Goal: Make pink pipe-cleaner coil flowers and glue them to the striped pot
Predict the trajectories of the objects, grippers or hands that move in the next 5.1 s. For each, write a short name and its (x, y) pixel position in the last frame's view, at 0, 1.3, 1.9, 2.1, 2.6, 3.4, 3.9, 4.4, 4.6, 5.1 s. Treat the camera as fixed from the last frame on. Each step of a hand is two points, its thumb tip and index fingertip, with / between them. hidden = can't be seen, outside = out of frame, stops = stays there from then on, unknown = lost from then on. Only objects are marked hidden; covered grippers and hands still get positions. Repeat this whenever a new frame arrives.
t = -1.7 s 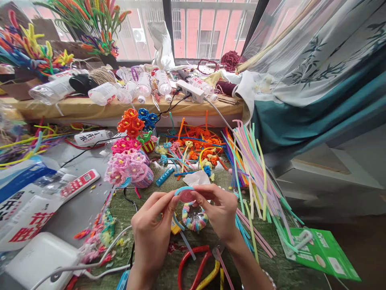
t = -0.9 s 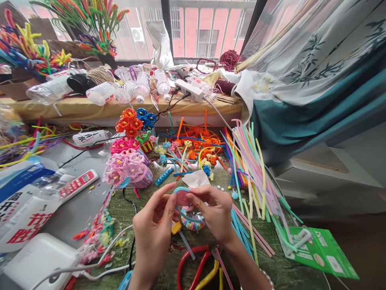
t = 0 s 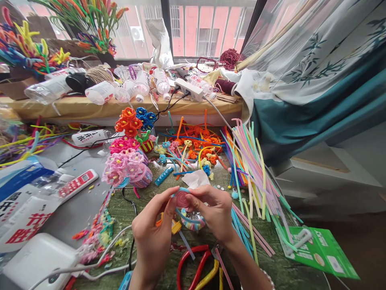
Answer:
left hand: (175, 201)/(177, 191) (177, 200)/(176, 195) (179, 203)/(179, 198) (178, 203)/(177, 200) (178, 201)/(179, 198) (179, 200)/(181, 203) (177, 197)/(180, 203) (174, 192)/(177, 197) (169, 189)/(174, 195) (173, 198)/(172, 199)

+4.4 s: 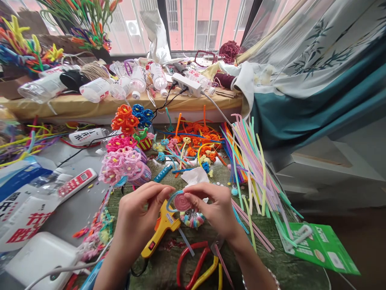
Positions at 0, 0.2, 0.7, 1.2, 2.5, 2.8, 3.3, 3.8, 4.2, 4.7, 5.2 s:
pink pipe-cleaner coil with blue edging: (182, 201) (181, 201) (183, 198) (181, 197) (182, 197) (182, 198) (181, 199) (178, 198) (175, 198) stops
left hand: (171, 191)/(174, 196) (165, 187)/(171, 193) (170, 197)/(170, 197) (176, 198)/(176, 199) (175, 201)/(175, 204) (175, 202)/(176, 204) (175, 202)/(175, 202) (171, 201)/(170, 202) stops
right hand: (185, 195)/(182, 195) (185, 195)/(182, 194) (187, 191)/(185, 191) (185, 193)/(186, 193) (185, 196)/(187, 196) (185, 197)/(187, 196) (185, 196)/(190, 200) (186, 197)/(185, 191) (184, 196)/(179, 195) (184, 196)/(176, 195) (187, 191)/(185, 191)

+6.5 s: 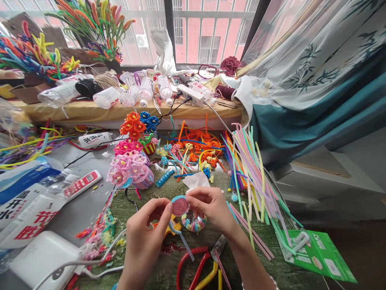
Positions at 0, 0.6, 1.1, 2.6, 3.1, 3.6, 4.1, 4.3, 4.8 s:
right hand: (185, 197)/(185, 202) (180, 206)/(182, 211) (181, 205)/(184, 208) (185, 205)/(181, 194) (193, 199)/(187, 198) (195, 198)/(190, 199) (190, 192)/(189, 196) (182, 200)/(182, 203) (181, 199)/(183, 207)

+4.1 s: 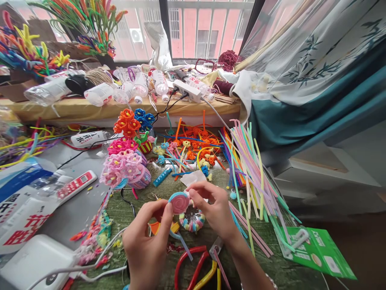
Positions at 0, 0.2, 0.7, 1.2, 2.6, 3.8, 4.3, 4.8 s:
left hand: (172, 207)/(171, 208) (173, 207)/(170, 207) (173, 204)/(171, 206) (174, 205)/(172, 207) (171, 207)/(172, 210) (167, 211)/(170, 202) (167, 208)/(172, 229) (164, 207)/(169, 201)
right hand: (187, 192)/(185, 196) (178, 201)/(179, 203) (177, 200)/(180, 207) (188, 198)/(186, 210) (184, 202)/(182, 206) (183, 203)/(182, 207) (180, 209)/(179, 207) (181, 210)/(183, 211)

